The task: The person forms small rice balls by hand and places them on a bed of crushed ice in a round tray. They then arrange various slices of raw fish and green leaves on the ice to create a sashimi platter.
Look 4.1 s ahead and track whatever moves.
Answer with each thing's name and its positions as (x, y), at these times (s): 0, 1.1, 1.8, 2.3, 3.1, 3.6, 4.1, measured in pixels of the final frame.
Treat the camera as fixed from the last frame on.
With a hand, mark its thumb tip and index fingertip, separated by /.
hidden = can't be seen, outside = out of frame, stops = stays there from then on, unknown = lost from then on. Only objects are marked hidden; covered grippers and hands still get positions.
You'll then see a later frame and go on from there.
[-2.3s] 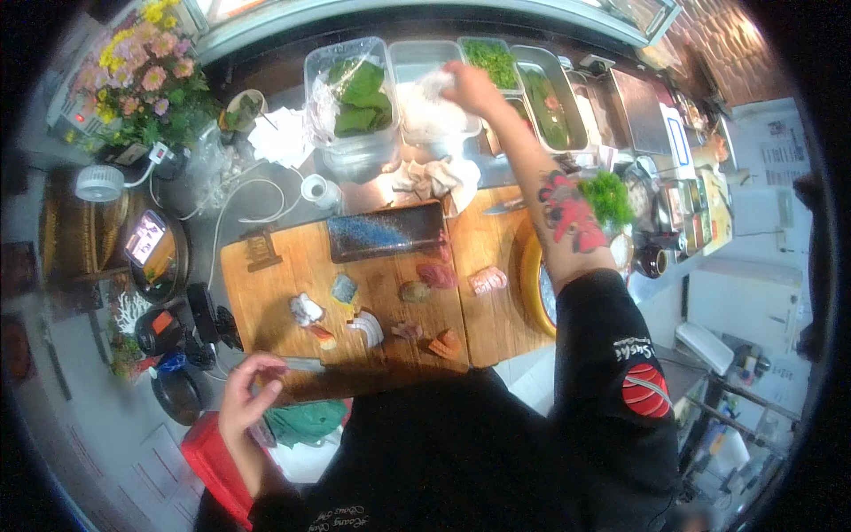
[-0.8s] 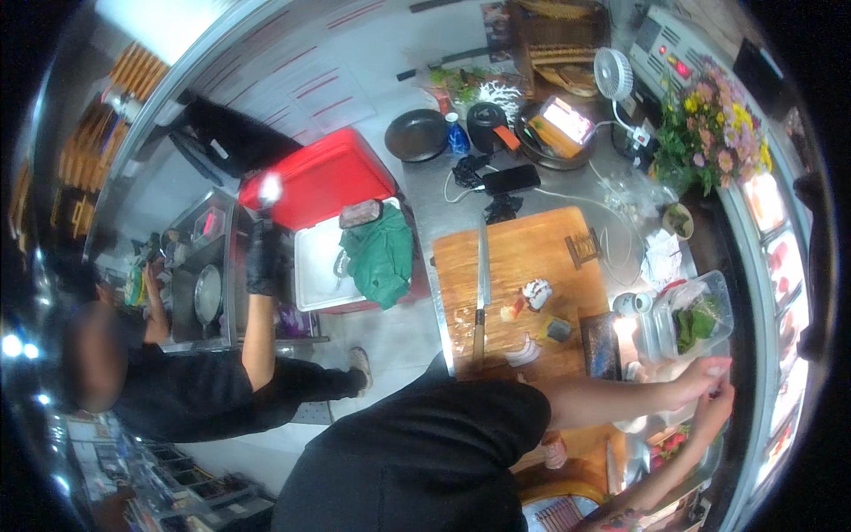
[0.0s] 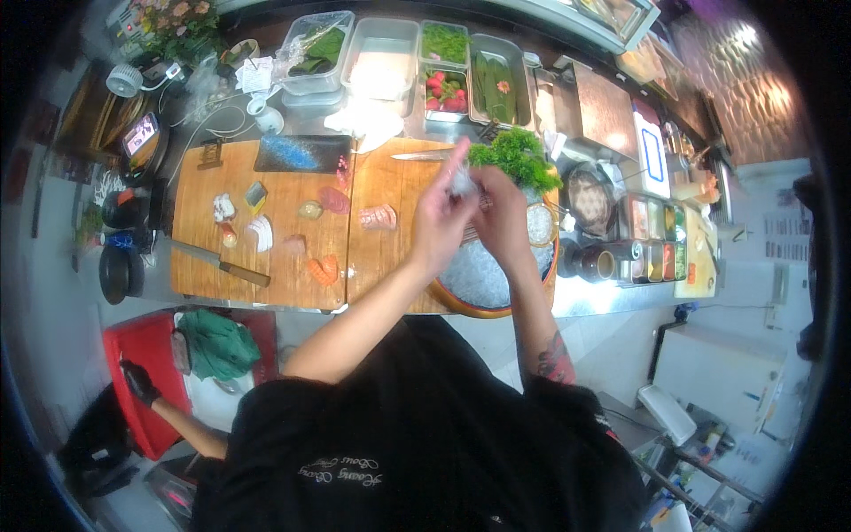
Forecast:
small white rice ball: (463, 184) (456, 210) stops
small white rice ball: hidden hidden (382, 61) (420, 67) (492, 206) stops
left hand: (475, 194)/(460, 145) (350, 153)/(347, 142) (366, 52)/(388, 51) (417, 76)/(415, 48) (360, 209)/(368, 193) (322, 138)/(314, 133) (383, 71)/(377, 45)
right hand: (464, 204)/(465, 172) (386, 74)/(387, 71) (381, 62)/(374, 43) (424, 82)/(419, 62) (526, 181)/(529, 159) (405, 83)/(407, 85) (393, 64)/(392, 64)

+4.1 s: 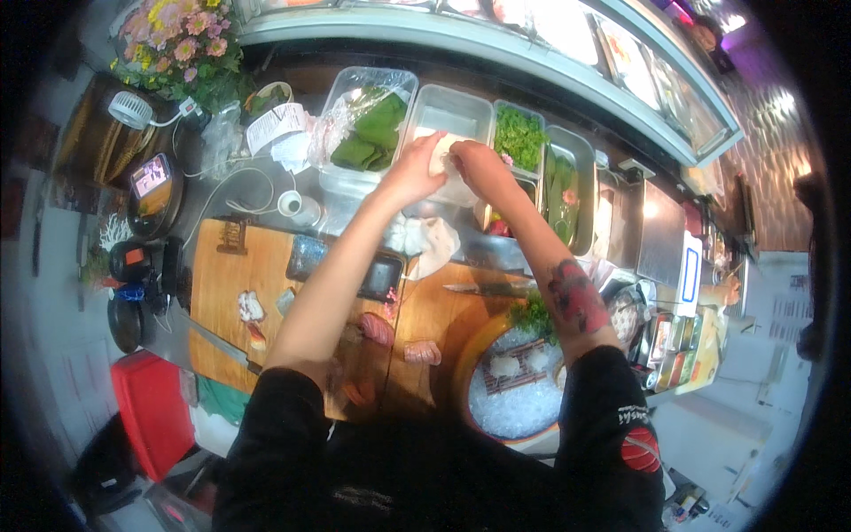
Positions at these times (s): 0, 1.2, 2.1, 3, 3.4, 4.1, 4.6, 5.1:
small white rice ball: (443, 153) (449, 136) (481, 169) (570, 365) (574, 372) stops
small white rice ball: hidden hidden hidden hidden hidden hidden (451, 144) (435, 138)
left hand: (447, 171)/(443, 133) (441, 119)/(462, 130) (466, 148)/(464, 123) (472, 388)/(490, 367) (256, 457)/(254, 459) (253, 408)/(257, 398) (319, 268)/(333, 249) (431, 135)/(436, 119)
right hand: (458, 159)/(457, 157) (458, 139)/(452, 130) (484, 188)/(485, 139) (568, 369)/(582, 352) (589, 371)/(597, 362) (440, 164)/(436, 152) (451, 151)/(447, 140) (443, 146)/(443, 136)

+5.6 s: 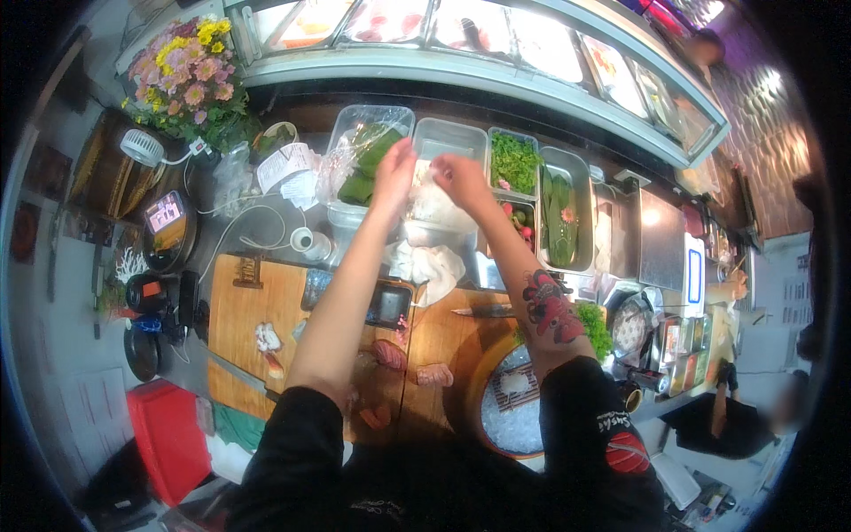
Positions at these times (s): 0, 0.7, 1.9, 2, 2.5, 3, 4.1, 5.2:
small white rice ball: (422, 170) (432, 161) (514, 434) (510, 428) (492, 409) (500, 408) hidden hidden
small white rice ball: hidden hidden hidden hidden hidden hidden (439, 182) (447, 160)
left hand: (412, 148)/(418, 141) (427, 149)/(440, 153) (511, 443)/(517, 406) (503, 442)/(511, 402) (487, 418)/(492, 399) (489, 414)/(494, 402) (415, 202)/(424, 183) (438, 139)/(453, 137)
right hand: (432, 178)/(431, 166) (431, 169)/(430, 156) (505, 444)/(516, 422) (508, 436)/(517, 419) (495, 416)/(500, 401) (505, 418)/(513, 403) (456, 189)/(454, 184) (446, 166)/(451, 144)

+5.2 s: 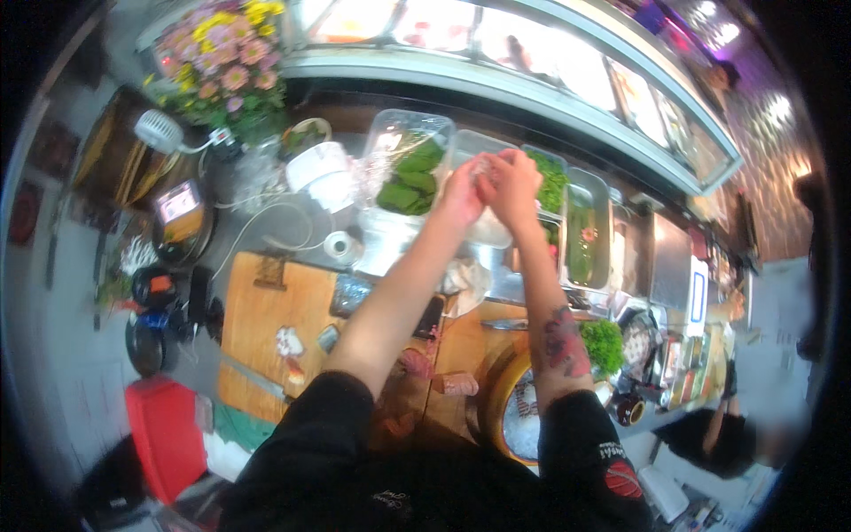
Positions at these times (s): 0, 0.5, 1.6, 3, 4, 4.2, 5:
small white rice ball: (483, 174) (492, 209) (517, 410) hidden hidden hidden hidden
small white rice ball: hidden hidden hidden (495, 181) (539, 164) (503, 184) (535, 380)
left hand: (475, 152)/(489, 151) (470, 196)/(495, 174) (512, 420)/(522, 406) (479, 193)/(483, 171) (478, 220)/(479, 188) (494, 165)/(487, 152) (543, 399)/(540, 348)
right hand: (483, 180)/(489, 159) (498, 233)/(504, 210) (547, 421)/(556, 407) (491, 194)/(493, 192) (537, 173)/(542, 157) (507, 197)/(509, 178) (525, 400)/(541, 380)

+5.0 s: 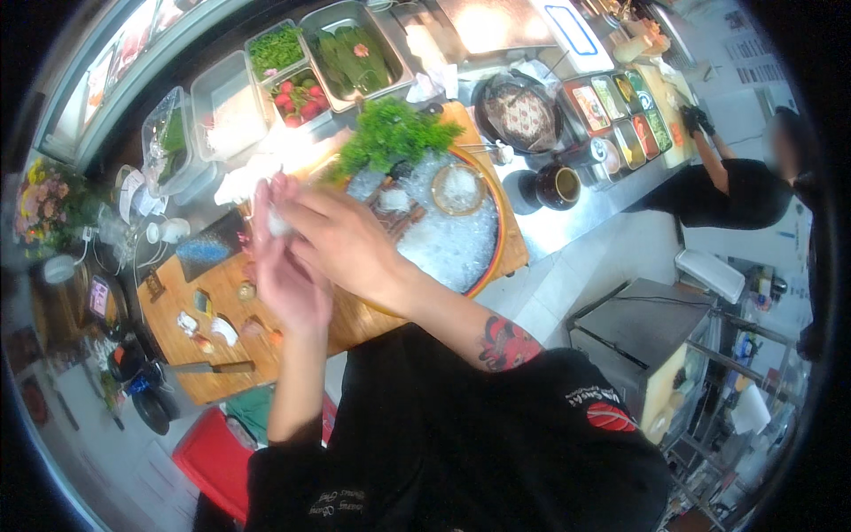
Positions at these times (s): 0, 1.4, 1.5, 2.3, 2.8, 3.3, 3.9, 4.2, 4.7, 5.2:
small white rice ball: (279, 219) hidden hidden hidden hidden (466, 230) stops
small white rice ball: hidden (233, 119) (233, 119) (209, 144) (316, 226) (405, 288) hidden hidden hidden hidden
small white rice ball: hidden hidden hidden hidden hidden hidden hidden (264, 113) (233, 97) (201, 118)
left hand: (278, 234)/(271, 186) (199, 337)/(197, 324) (187, 311)/(186, 298) (203, 134)/(215, 118) (321, 233)/(292, 185) (407, 300)/(397, 280) (235, 312)/(234, 299) (178, 238)/(177, 225) (223, 90)/(245, 84) (202, 124)/(191, 102)
right hand: (296, 245)/(284, 215) (242, 125)/(242, 119) (240, 121)/(241, 115) (217, 151)/(198, 123) (333, 238)/(316, 211) (420, 296)/(408, 271) (259, 124)/(259, 118) (263, 110)/(267, 102) (222, 102)/(221, 91) (212, 141)/(188, 118)

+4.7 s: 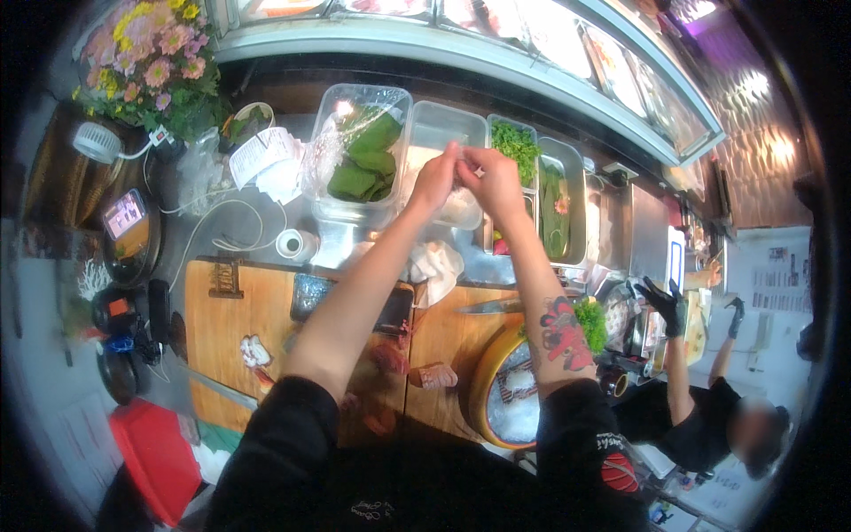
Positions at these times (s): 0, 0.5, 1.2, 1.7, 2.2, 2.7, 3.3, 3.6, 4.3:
small white rice ball: (461, 168) (475, 198) (644, 398) (569, 424) (539, 425) (533, 425) (533, 425) (533, 425) hidden
left hand: (454, 149)/(470, 158) (471, 205)/(469, 165) (645, 418)/(659, 381) (568, 414)/(579, 389) (537, 439)/(544, 412) (492, 424)/(502, 407) (472, 441)/(479, 428) (288, 512)/(280, 496) (272, 439)/(278, 416)
right hand: (457, 168)/(460, 153) (467, 232)/(469, 189) (626, 392)/(651, 375) (568, 431)/(587, 419) (532, 426)/(537, 415) (552, 419)/(563, 403) (570, 402)/(580, 391) (607, 373)/(617, 361) (448, 191)/(452, 186)

